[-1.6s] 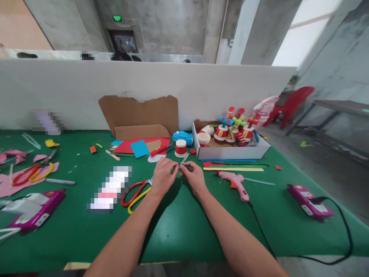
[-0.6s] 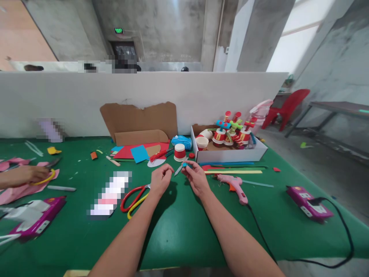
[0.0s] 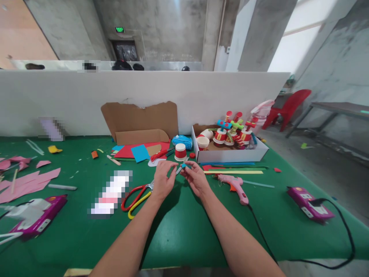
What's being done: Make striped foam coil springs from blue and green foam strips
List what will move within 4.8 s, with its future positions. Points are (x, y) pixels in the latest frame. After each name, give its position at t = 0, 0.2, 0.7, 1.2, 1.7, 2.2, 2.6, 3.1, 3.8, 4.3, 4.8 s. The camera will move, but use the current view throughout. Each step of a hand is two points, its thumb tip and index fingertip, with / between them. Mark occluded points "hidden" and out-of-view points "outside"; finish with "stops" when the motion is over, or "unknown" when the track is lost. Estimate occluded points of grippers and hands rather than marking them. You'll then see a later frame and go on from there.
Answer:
left hand: (176, 167)/(179, 165) (177, 169)/(183, 165) (178, 171)/(185, 166) (181, 173)/(187, 169) (182, 168)/(182, 167) (183, 171)/(179, 170) (182, 170)/(178, 169) (181, 169)/(180, 168) stops
right hand: (185, 167)/(187, 163) (185, 165)/(186, 164) (185, 165)/(184, 165) (187, 164)/(184, 163) (186, 164)/(186, 165) (184, 166)/(185, 168) (181, 169)/(181, 167) stops

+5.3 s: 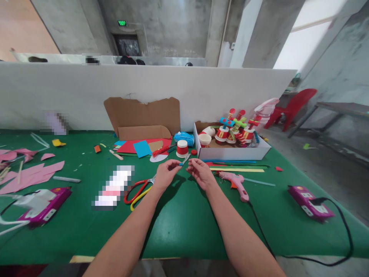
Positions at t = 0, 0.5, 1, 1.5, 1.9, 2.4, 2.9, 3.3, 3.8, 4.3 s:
blue and green foam coil spring: (181, 164) (182, 164) (183, 165) (182, 165) (182, 166) (183, 164) (182, 162) (185, 166) stops
right hand: (191, 160)/(191, 161) (186, 161)/(182, 167) (185, 164)/(186, 165) (186, 162)/(184, 163) (185, 165)/(183, 164) (183, 167)/(183, 161) (186, 164)/(186, 160) (186, 162)/(184, 162) (187, 162)/(186, 163) (185, 165)/(184, 165)

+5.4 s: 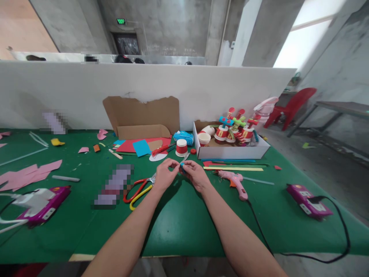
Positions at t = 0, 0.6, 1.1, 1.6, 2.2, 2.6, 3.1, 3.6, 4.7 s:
blue and green foam coil spring: (182, 165) (182, 166) (188, 163) (195, 159) (201, 158) (199, 159) (195, 159) (190, 160) (182, 163)
red and yellow handled scissors: (142, 189) (142, 189) (142, 189) (142, 189) (142, 189) (142, 189) (150, 186) (160, 174) (162, 170)
left hand: (178, 165)/(179, 167) (178, 166)/(179, 168) (179, 164)/(179, 166) (186, 175)/(182, 176) (190, 215)/(186, 218) (192, 195)/(187, 202) (146, 196)/(159, 177) (159, 176)/(166, 165) (180, 165)/(180, 161)
right hand: (182, 165)/(183, 164) (182, 165)/(183, 163) (187, 161)/(189, 160) (194, 156)/(196, 154) (201, 154)/(202, 154) (200, 154)/(200, 154) (195, 156)/(197, 155) (191, 158)/(191, 157) (181, 167)/(183, 161)

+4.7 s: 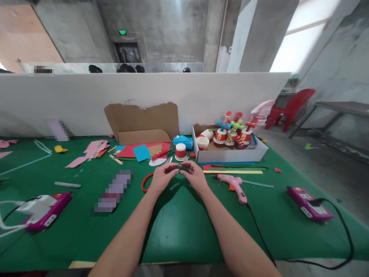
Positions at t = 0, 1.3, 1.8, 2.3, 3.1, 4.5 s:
blue and green foam coil spring: (180, 167) (180, 170) (166, 150) (170, 152) hidden (180, 163)
left hand: (179, 169)/(179, 165) (178, 174)/(180, 170) (164, 149)/(166, 149) (169, 151)/(169, 154) unknown
right hand: (180, 171)/(181, 165) (181, 171)/(183, 169) (178, 173)/(178, 176) (177, 174)/(177, 177) (177, 173)/(177, 176) (185, 166)/(185, 160)

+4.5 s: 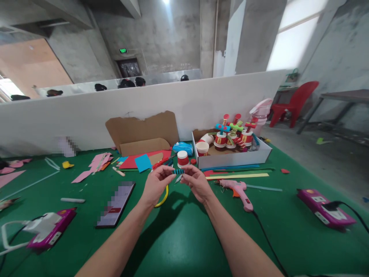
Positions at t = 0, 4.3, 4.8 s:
blue and green foam coil spring: (178, 172) (170, 163) (170, 163)
green foam strip: (243, 170) (243, 170) (220, 155)
right hand: (182, 175)/(183, 168) (190, 165)/(185, 178) (190, 165)/(186, 178)

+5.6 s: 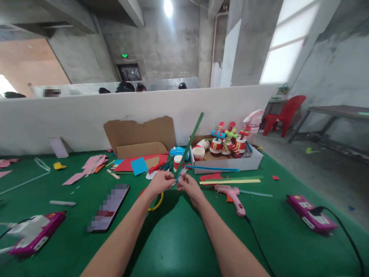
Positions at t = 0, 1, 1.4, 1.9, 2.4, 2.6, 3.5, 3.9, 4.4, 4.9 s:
green foam strip: (190, 144) (178, 166) (171, 176) (171, 186) (178, 193) (177, 193) (182, 199) (180, 192) (170, 165) (177, 183)
blue foam strip: (212, 168) (176, 176) (171, 185) (179, 190) (177, 202) stops
left hand: (177, 181)/(173, 184) (177, 179)/(178, 184) (167, 171)/(167, 176) (168, 174)/(163, 179) (176, 179)/(171, 183) (177, 180)/(173, 183) (174, 179)/(180, 178) (175, 177)/(179, 178) (163, 169)/(158, 170) (178, 178)/(175, 181)
right hand: (176, 177)/(177, 176) (179, 176)/(178, 178) (170, 186)/(167, 189) (178, 180)/(179, 192) (173, 183)/(172, 189) (173, 181)/(174, 188) (175, 182)/(175, 184) (176, 182)/(174, 186) (182, 175)/(182, 172) (180, 173)/(180, 180)

